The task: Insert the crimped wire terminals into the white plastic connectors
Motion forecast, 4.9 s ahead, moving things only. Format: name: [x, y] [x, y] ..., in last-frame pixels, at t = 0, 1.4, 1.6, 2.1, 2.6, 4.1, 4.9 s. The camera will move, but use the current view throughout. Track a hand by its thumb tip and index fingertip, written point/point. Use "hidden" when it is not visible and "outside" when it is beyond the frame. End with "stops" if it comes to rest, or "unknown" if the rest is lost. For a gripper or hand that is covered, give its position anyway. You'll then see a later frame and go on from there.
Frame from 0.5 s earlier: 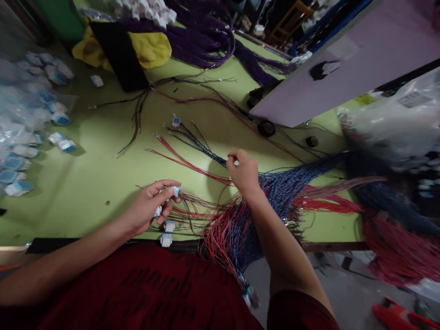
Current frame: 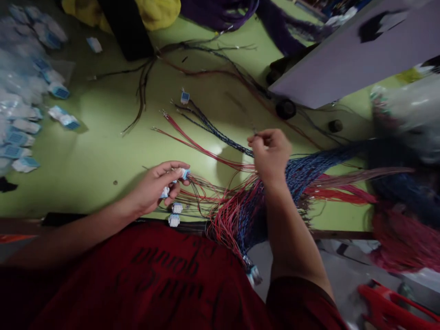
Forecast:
white and blue plastic connector: [184, 173] hidden hidden [187, 185] hidden [190, 181] [189, 185]
white and blue plastic connector: [165, 192] hidden hidden hidden hidden [170, 195] [173, 204]
blue and black twisted wire: [282, 165] [208, 193] [198, 181] [201, 177] [198, 184] [202, 180] [196, 184]
left hand: [185, 171]/[188, 169] [191, 185]/[194, 189] [186, 184]/[189, 184] [190, 177]/[191, 183] [190, 181]/[192, 184] [193, 174]/[191, 176] [195, 182]/[190, 182]
right hand: [256, 139]/[254, 139] [200, 192]/[203, 198] [202, 180]/[200, 184] [201, 178]/[200, 180] [200, 184]/[202, 188] [203, 181]/[203, 185] [197, 185]/[195, 189]

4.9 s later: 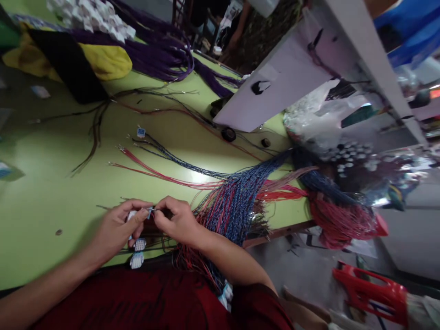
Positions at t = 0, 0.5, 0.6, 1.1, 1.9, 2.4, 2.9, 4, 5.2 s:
white and blue plastic connector: [130, 237] [130, 235] [129, 234] [131, 237] hidden hidden hidden [124, 228] hidden
left hand: [152, 209]/[151, 208] [150, 207]/[148, 206] [149, 206]/[148, 205] [152, 208]/[150, 208] [150, 206]/[149, 205] [151, 204]/[150, 205] [149, 206]/[149, 205] [145, 197]/[145, 200] [148, 206]/[149, 205]

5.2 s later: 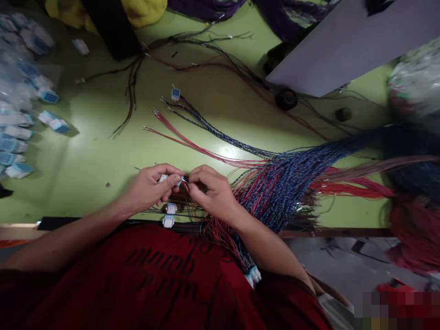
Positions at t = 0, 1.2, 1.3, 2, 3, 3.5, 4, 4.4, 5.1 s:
white and blue plastic connector: [179, 181] [177, 180] [179, 181] [181, 179] [243, 304] hidden hidden hidden hidden
white and blue plastic connector: [163, 179] hidden hidden hidden [148, 176] [109, 208] [120, 210] [122, 209] [109, 202]
white and blue plastic connector: hidden [160, 196] [161, 197] hidden [140, 198] [101, 234] [111, 235] [109, 240] [99, 234]
left hand: [181, 177]/[182, 176] [183, 174]/[181, 175] [184, 175]/[182, 176] [183, 174]/[182, 175] [152, 164]/[157, 166] [116, 206]/[117, 197] [127, 208]/[127, 200] [126, 211]/[123, 201] [117, 204]/[112, 194]
right hand: [192, 181]/[189, 188] [188, 181]/[185, 182] [188, 181]/[185, 183] [189, 180]/[186, 180] [254, 268]/[243, 261] [199, 208]/[199, 210] [195, 199]/[195, 201] [188, 215]/[188, 217] [186, 221]/[187, 223]

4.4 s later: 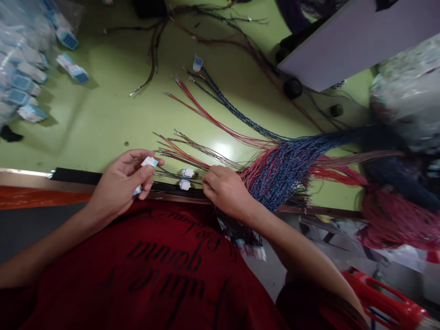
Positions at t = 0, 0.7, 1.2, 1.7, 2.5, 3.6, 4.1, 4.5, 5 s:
white and blue plastic connector: [150, 163] [139, 154] [132, 145] [177, 175] [179, 180] [183, 181] [182, 180] [181, 179] [185, 181]
white and blue plastic connector: [137, 191] [129, 184] [120, 178] hidden hidden hidden hidden hidden hidden
black wires with white plug: hidden [197, 193] [190, 206] [194, 179] [198, 181] [195, 185] stops
left hand: [155, 165]/[150, 157] [147, 157]/[141, 147] [142, 152]/[135, 137] [181, 185]/[180, 157] [185, 189]/[185, 172] [191, 191]/[184, 177] [188, 189]/[183, 176] [189, 187]/[185, 176] [189, 187]/[189, 176]
right hand: [206, 181]/[205, 185] [203, 188]/[202, 192] [206, 205]/[206, 210] [201, 178]/[200, 183] [207, 180]/[203, 185] [198, 185]/[197, 193] [196, 180]/[196, 186] [192, 180]/[195, 187] [192, 179]/[196, 187]

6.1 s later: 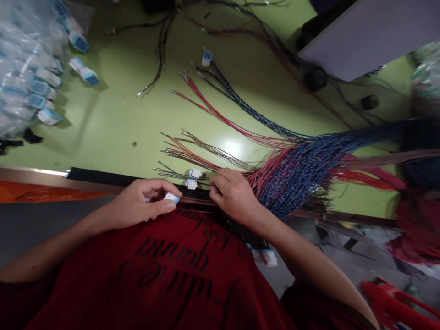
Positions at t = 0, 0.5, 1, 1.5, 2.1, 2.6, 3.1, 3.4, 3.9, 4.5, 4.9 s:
white and blue plastic connector: [172, 199] [173, 198] [185, 191] [184, 179] [184, 180] [184, 180] [182, 182] [183, 183] [185, 186] [183, 184] [184, 187]
dark wires with white plug: [192, 184] [192, 184] [171, 209] [193, 183] [193, 185] [194, 184] [194, 183] [194, 184] [195, 186] [192, 186] hidden
left hand: [176, 203]/[179, 198] [178, 202]/[180, 199] [188, 201]/[193, 187] [185, 185]/[190, 174] [188, 187]/[189, 176] [187, 186]/[188, 175] [185, 189]/[186, 177] [185, 190]/[186, 178] [188, 193]/[191, 181] stops
right hand: [213, 183]/[210, 187] [210, 179]/[208, 182] [196, 204]/[195, 209] [204, 179]/[201, 184] [201, 185]/[197, 189] [203, 183]/[199, 187] [206, 180]/[203, 185] [203, 187]/[201, 191] [203, 188]/[200, 192] [200, 186]/[200, 192] [197, 186]/[196, 192]

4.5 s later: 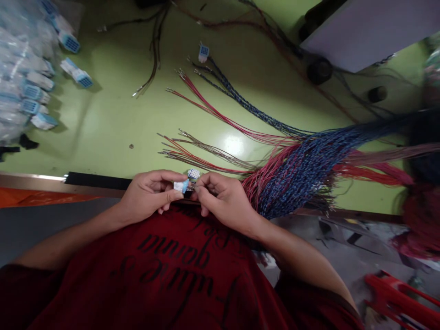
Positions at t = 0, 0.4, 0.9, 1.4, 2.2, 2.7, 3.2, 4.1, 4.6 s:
white and blue plastic connector: [181, 186] [183, 189] [182, 189] [185, 190] [180, 189] [185, 182] [182, 175] [184, 179] [187, 179]
left hand: [184, 194]/[187, 180] [184, 196]/[188, 180] [184, 197]/[189, 181] [186, 196]/[190, 181] [183, 195]/[188, 185] [188, 186]/[191, 177] [186, 178]/[188, 171] [188, 185]/[189, 174] [190, 185]/[192, 174]
right hand: [198, 188]/[198, 195] [195, 188]/[195, 195] [194, 193]/[194, 198] [195, 190]/[195, 196] [222, 174]/[216, 178] [199, 183]/[198, 188] [201, 177]/[197, 183] [190, 179]/[194, 185] [193, 179]/[196, 185]

